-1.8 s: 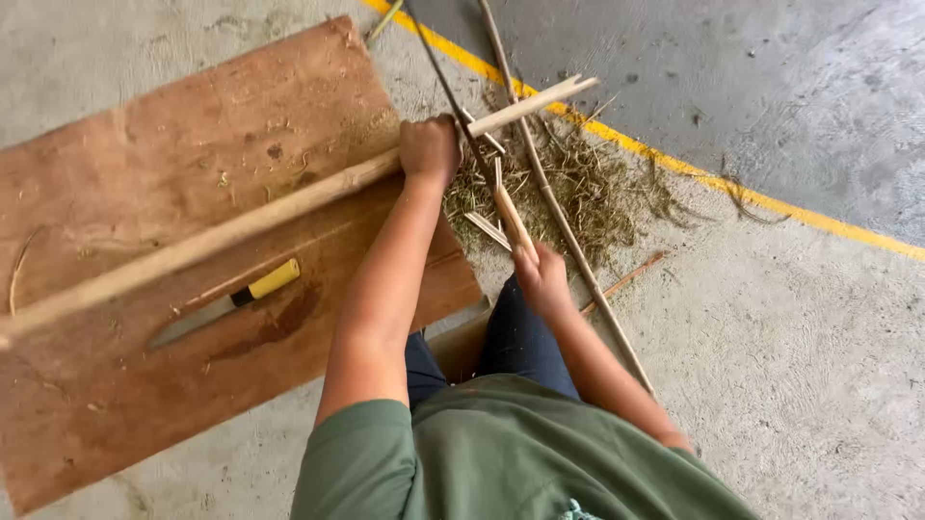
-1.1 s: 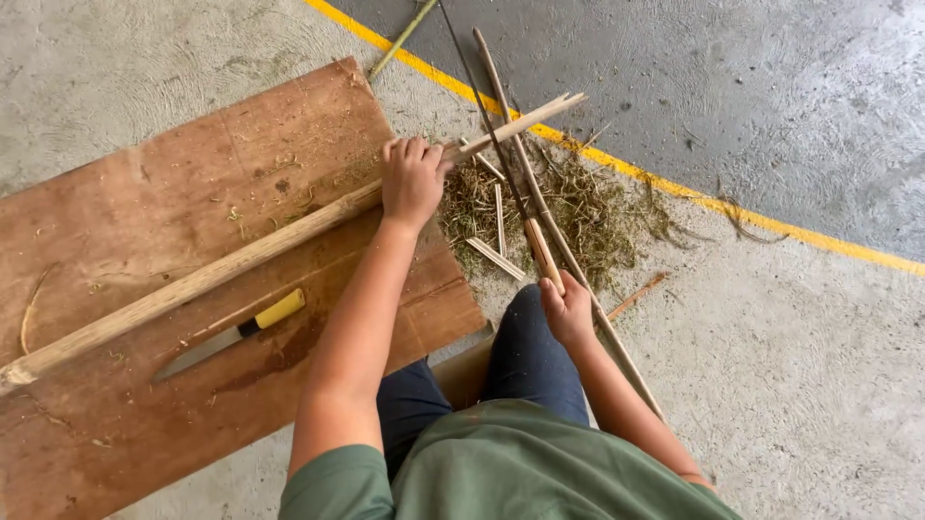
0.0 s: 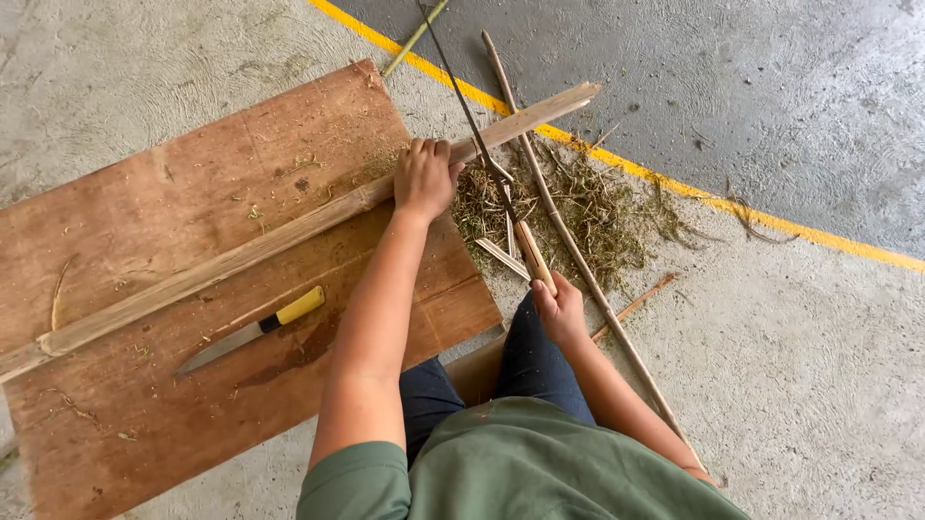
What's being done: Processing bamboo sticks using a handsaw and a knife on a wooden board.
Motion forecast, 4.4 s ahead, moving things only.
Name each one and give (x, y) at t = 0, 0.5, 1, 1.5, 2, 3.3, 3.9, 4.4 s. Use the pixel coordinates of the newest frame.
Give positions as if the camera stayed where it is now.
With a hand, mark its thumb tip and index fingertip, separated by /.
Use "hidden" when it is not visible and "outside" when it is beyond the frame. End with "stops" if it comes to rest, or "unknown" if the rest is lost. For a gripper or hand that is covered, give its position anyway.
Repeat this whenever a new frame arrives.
long split bamboo stick: (282, 237) (287, 229) (288, 223) (286, 225) (289, 225) (277, 224) (280, 225) (292, 205)
handsaw with wooden handle: (493, 170) (493, 169) (502, 178) (493, 175) (494, 186) (479, 166) (487, 170) (481, 138)
left hand: (462, 159)/(444, 147) (469, 160)/(449, 149) (456, 156)/(445, 155) (468, 156)/(444, 159) (463, 160)/(448, 164) (447, 158)/(446, 154) (450, 157)/(443, 143) (445, 170)/(450, 161)
right hand: (534, 282)/(538, 294) (533, 280)/(536, 295) (541, 289)/(538, 298) (532, 283)/(529, 292) (525, 291)/(526, 294) (520, 276)/(524, 277) (518, 283)/(519, 295) (505, 249)/(510, 262)

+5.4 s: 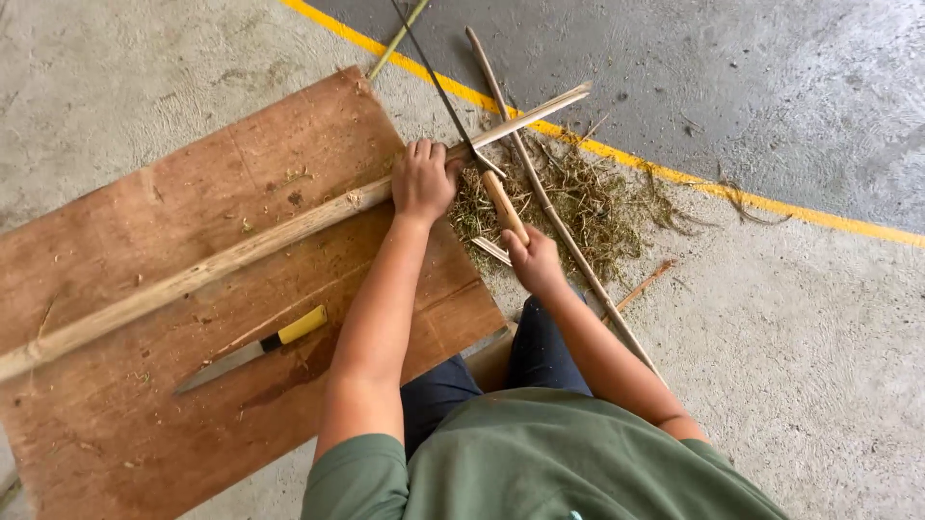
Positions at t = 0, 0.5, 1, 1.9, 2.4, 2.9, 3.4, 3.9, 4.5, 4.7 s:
long split bamboo stick: (275, 238) (249, 268) (247, 288) (255, 291) (251, 276) (261, 271) (254, 276) (260, 260) stops
handsaw with wooden handle: (460, 130) (390, 139) (377, 145) (436, 205) (454, 213) (442, 198) (462, 224) (444, 202) (433, 186) (439, 191)
left hand: (454, 157)/(441, 153) (396, 167)/(373, 151) (367, 158)/(359, 160) (363, 146)/(360, 149) (372, 150)/(371, 156) (386, 157)/(381, 162) (373, 148)/(370, 161) (391, 152)/(387, 158) (393, 162)/(394, 171) (398, 158)/(394, 170)
right hand: (506, 231)/(510, 241) (463, 234)/(465, 229) (453, 227)/(463, 235) (521, 299)/(527, 301) (538, 307)/(534, 299) (522, 285)/(534, 300) (550, 316)/(550, 318) (516, 299)/(521, 306) (498, 282)/(498, 284) (501, 282)/(503, 293)

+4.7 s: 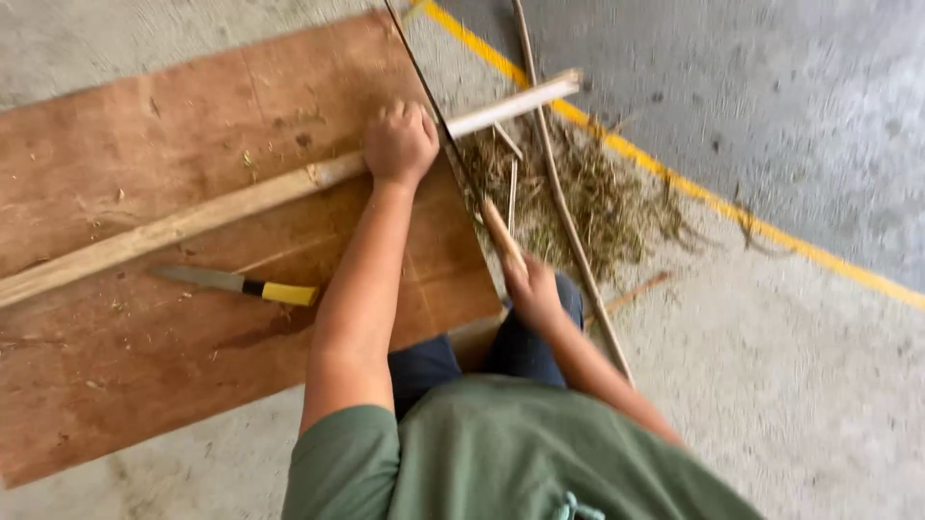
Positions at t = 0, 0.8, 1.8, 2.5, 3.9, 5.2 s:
long split bamboo stick: (263, 195) (267, 198) (257, 180) (261, 209) (259, 230) (253, 201)
handsaw with wooden handle: (460, 156) (458, 146) (450, 134) (470, 174) (473, 190) (450, 123)
left hand: (424, 111)/(416, 123) (424, 110)/(418, 122) (423, 113)/(420, 122) (410, 98)/(407, 102) (416, 140)/(409, 123) (438, 145)/(423, 124)
right hand: (506, 265)/(505, 275) (504, 253)/(506, 263) (501, 245)/(497, 246) (528, 296)/(530, 297) (534, 296)/(536, 298) (507, 233)/(506, 252)

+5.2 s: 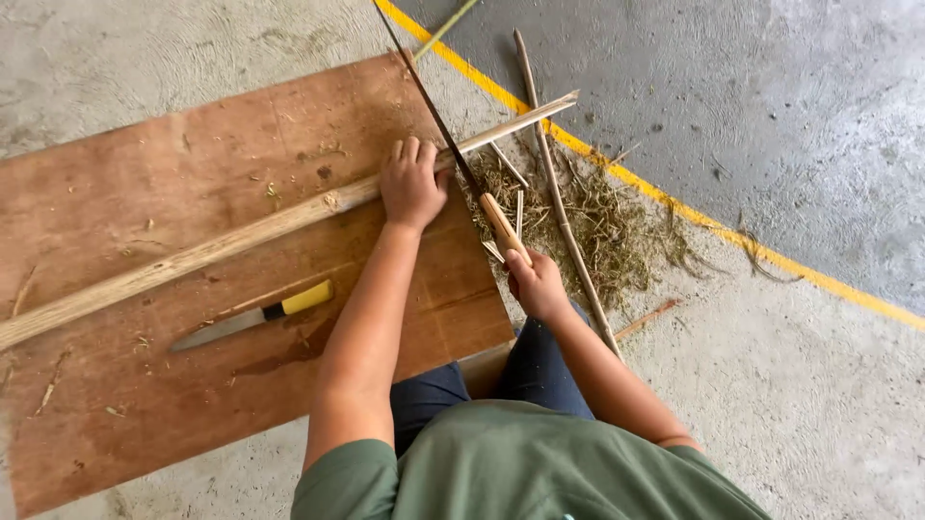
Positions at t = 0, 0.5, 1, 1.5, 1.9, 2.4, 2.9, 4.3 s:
long split bamboo stick: (275, 225) (278, 212) (277, 214) (275, 212) (270, 217) (277, 231) (279, 242) (290, 265)
handsaw with wooden handle: (455, 150) (464, 158) (463, 163) (469, 165) (472, 176) (496, 115) (285, 151) (297, 162)
left hand: (445, 170)/(431, 152) (452, 174)/(436, 154) (451, 179)/(435, 166) (442, 183)/(437, 169) (449, 189)/(438, 176) (451, 195)/(443, 189) (457, 215)/(461, 202) (479, 216)/(467, 201)
right hand: (511, 250)/(511, 269) (528, 261)/(520, 268) (519, 265)/(511, 270) (524, 278)/(515, 294) (531, 272)/(525, 286) (538, 222)/(552, 178) (385, 173)/(386, 128) (310, 307)/(295, 279)

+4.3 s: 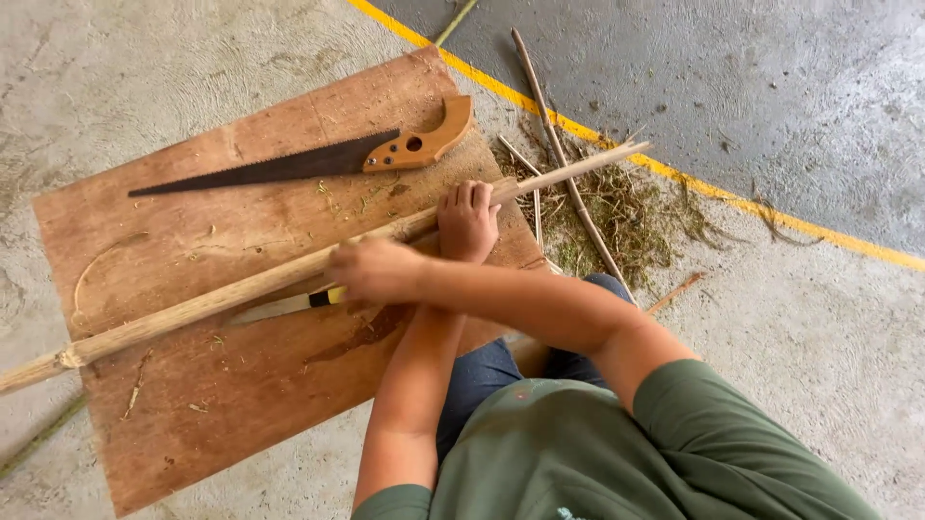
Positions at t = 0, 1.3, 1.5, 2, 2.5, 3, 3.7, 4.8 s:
long split bamboo stick: (321, 261) (329, 267) (320, 252) (320, 253) (323, 250) (328, 247) (326, 239) (321, 237)
handsaw with wooden handle: (325, 160) (533, 132) (530, 148) (511, 157) (510, 169) (506, 165) (506, 158) (500, 145)
left hand: (498, 202)/(486, 188) (481, 153)/(459, 135) (478, 152)/(463, 143) (451, 156)/(454, 148) (464, 148)/(451, 148) (476, 138)/(449, 133) (459, 129)/(445, 122) (461, 141)/(450, 140)
right hand: (344, 299)/(328, 273) (591, 250)/(585, 244) (595, 257)/(579, 261) (581, 269)/(573, 276) (569, 271)/(561, 280) (567, 268)/(562, 283) (573, 270)/(572, 286) (555, 255)/(551, 268)

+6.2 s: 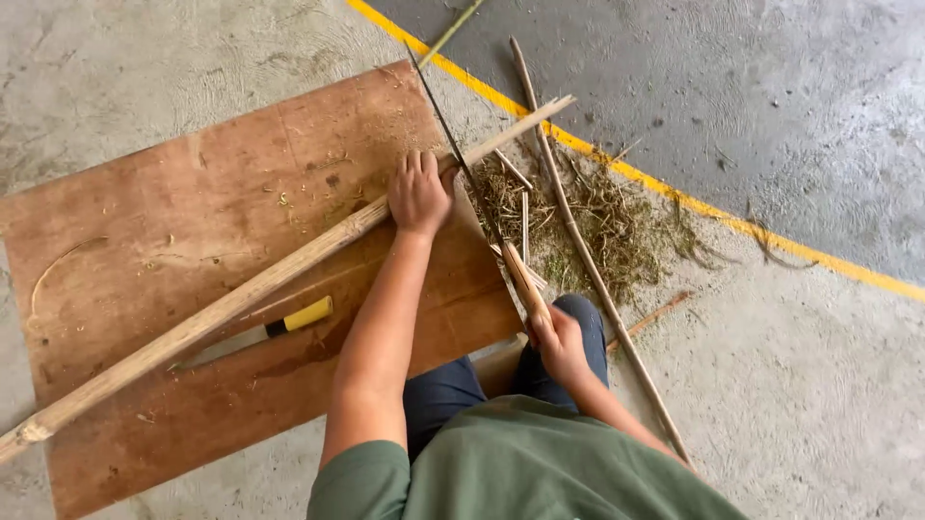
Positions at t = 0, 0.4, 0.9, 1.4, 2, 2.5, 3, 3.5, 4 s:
long split bamboo stick: (289, 266) (286, 265) (290, 277) (284, 258) (279, 254) (277, 267) (284, 263) (284, 269) (269, 222)
handsaw with wooden handle: (480, 199) (485, 208) (488, 223) (499, 210) (503, 222) (494, 215) (493, 216) (615, 242) (266, 170)
left hand: (438, 156)/(423, 147) (459, 166)/(427, 160) (440, 159)/(419, 153) (444, 162)/(427, 155) (447, 162)/(435, 158) (444, 165)/(431, 155) (442, 159)/(427, 141) (448, 176)/(431, 169) (462, 195)/(446, 167)
right hand: (534, 313)/(531, 326) (545, 331)/(541, 344) (554, 331)/(550, 343) (575, 327)/(555, 333) (564, 340)/(561, 355) (548, 328)/(551, 342) (552, 347)/(550, 360) (677, 366)/(648, 344) (364, 203)/(353, 156)

